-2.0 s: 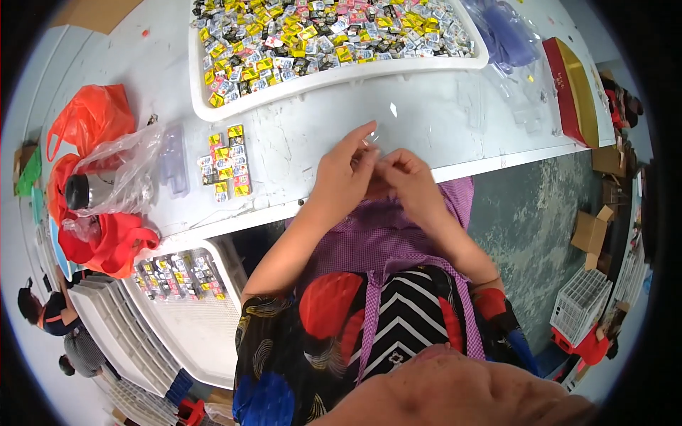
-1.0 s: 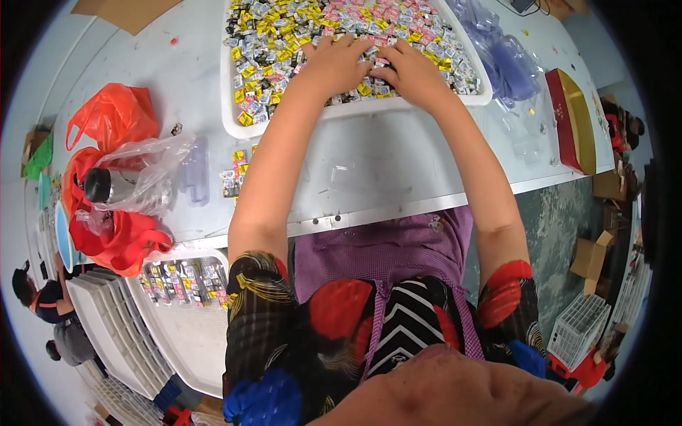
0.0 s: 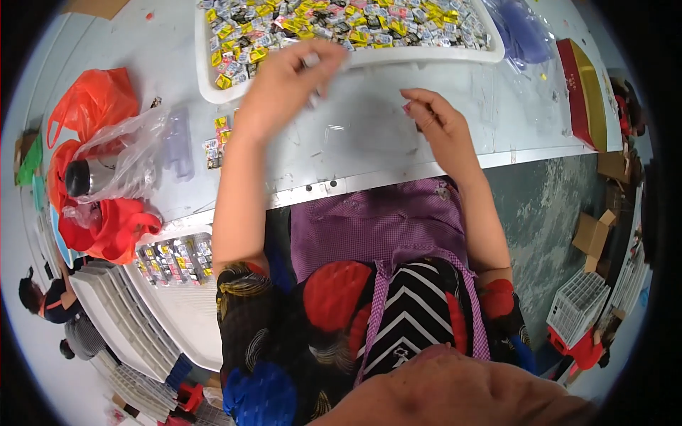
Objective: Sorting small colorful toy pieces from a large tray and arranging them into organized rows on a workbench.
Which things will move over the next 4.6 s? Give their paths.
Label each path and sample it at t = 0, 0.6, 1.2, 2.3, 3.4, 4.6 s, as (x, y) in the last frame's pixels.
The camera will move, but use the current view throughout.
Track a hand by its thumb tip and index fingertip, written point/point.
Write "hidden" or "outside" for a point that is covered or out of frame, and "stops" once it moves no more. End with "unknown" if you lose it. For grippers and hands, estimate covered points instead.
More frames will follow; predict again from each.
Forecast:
clear plastic blister pack: (354, 136) (366, 131) (375, 131) stops
blue and white toy piece: hidden hidden (353, 132) (350, 113) (357, 111) hidden
pink toy piece: (407, 109) (388, 113) (368, 118) stops
pink toy piece: hidden hidden (405, 115) (361, 119) (379, 119) (379, 119)
black toy piece: hidden hidden hidden hidden (434, 125) (418, 131)
left hand: (332, 65)/(336, 65) (359, 115)/(356, 110) (352, 142)/(350, 127) (345, 127)/(347, 120) (348, 117)/(351, 110) (385, 134)/(394, 128)
right hand: (410, 107)/(402, 93) (377, 122)/(377, 115) (410, 110)/(399, 106) (366, 111)/(360, 109) (410, 128)/(407, 110) (416, 133)/(409, 121)

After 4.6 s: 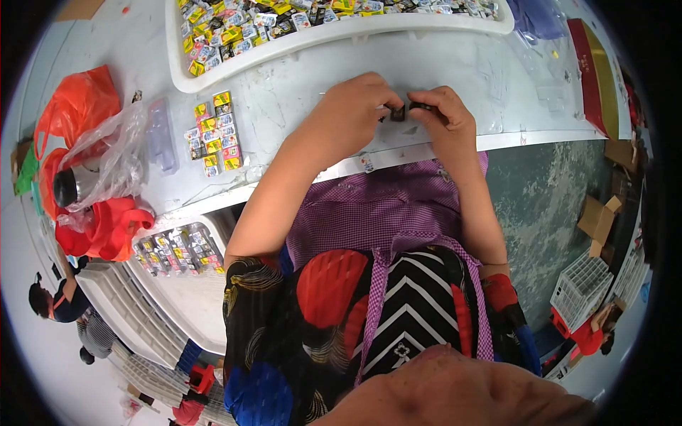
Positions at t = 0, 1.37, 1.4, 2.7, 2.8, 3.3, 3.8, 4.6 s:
black toy piece: (397, 113) hidden hidden hidden hidden (379, 119) stops
black toy piece: (420, 106) hidden hidden hidden hidden (392, 121) stops
left hand: (383, 110)/(394, 104) (344, 103)/(342, 87) (344, 102)/(343, 87) (337, 100)/(344, 84) (336, 100)/(344, 85) (354, 119)/(350, 105) (343, 115)/(340, 101) (326, 110)/(325, 102)
right hand: (418, 109)/(410, 96) (381, 120)/(364, 109) (382, 120)/(365, 108) (356, 156)/(349, 102) (354, 160)/(350, 102) (410, 106)/(407, 70) (412, 8)/outside (388, 40)/(385, 23)

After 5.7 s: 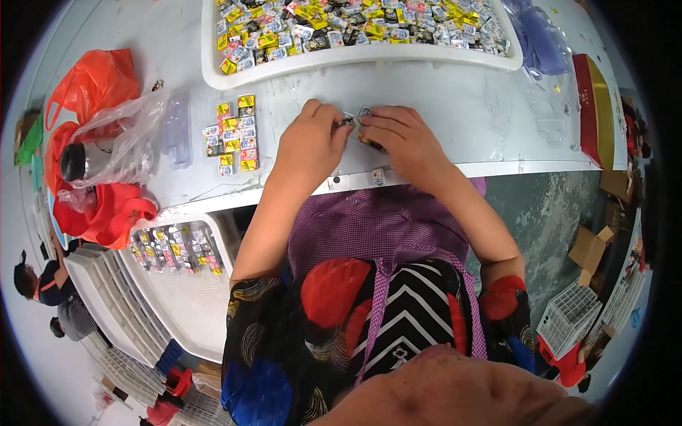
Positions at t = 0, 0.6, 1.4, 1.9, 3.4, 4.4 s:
black toy piece with white sides: (345, 120) (334, 125) (332, 128) (330, 132) (330, 132) (325, 146)
left hand: (343, 127)/(334, 121) (342, 133)/(327, 129) (331, 130)/(330, 122) (306, 116)/(306, 101) (319, 123)/(327, 109) (338, 150)/(342, 132)
right hand: (380, 145)/(361, 132) (376, 139)/(363, 136) (410, 80)/(394, 65) (416, 3)/outside (409, 56)/(412, 41) (398, 32)/(396, 23)

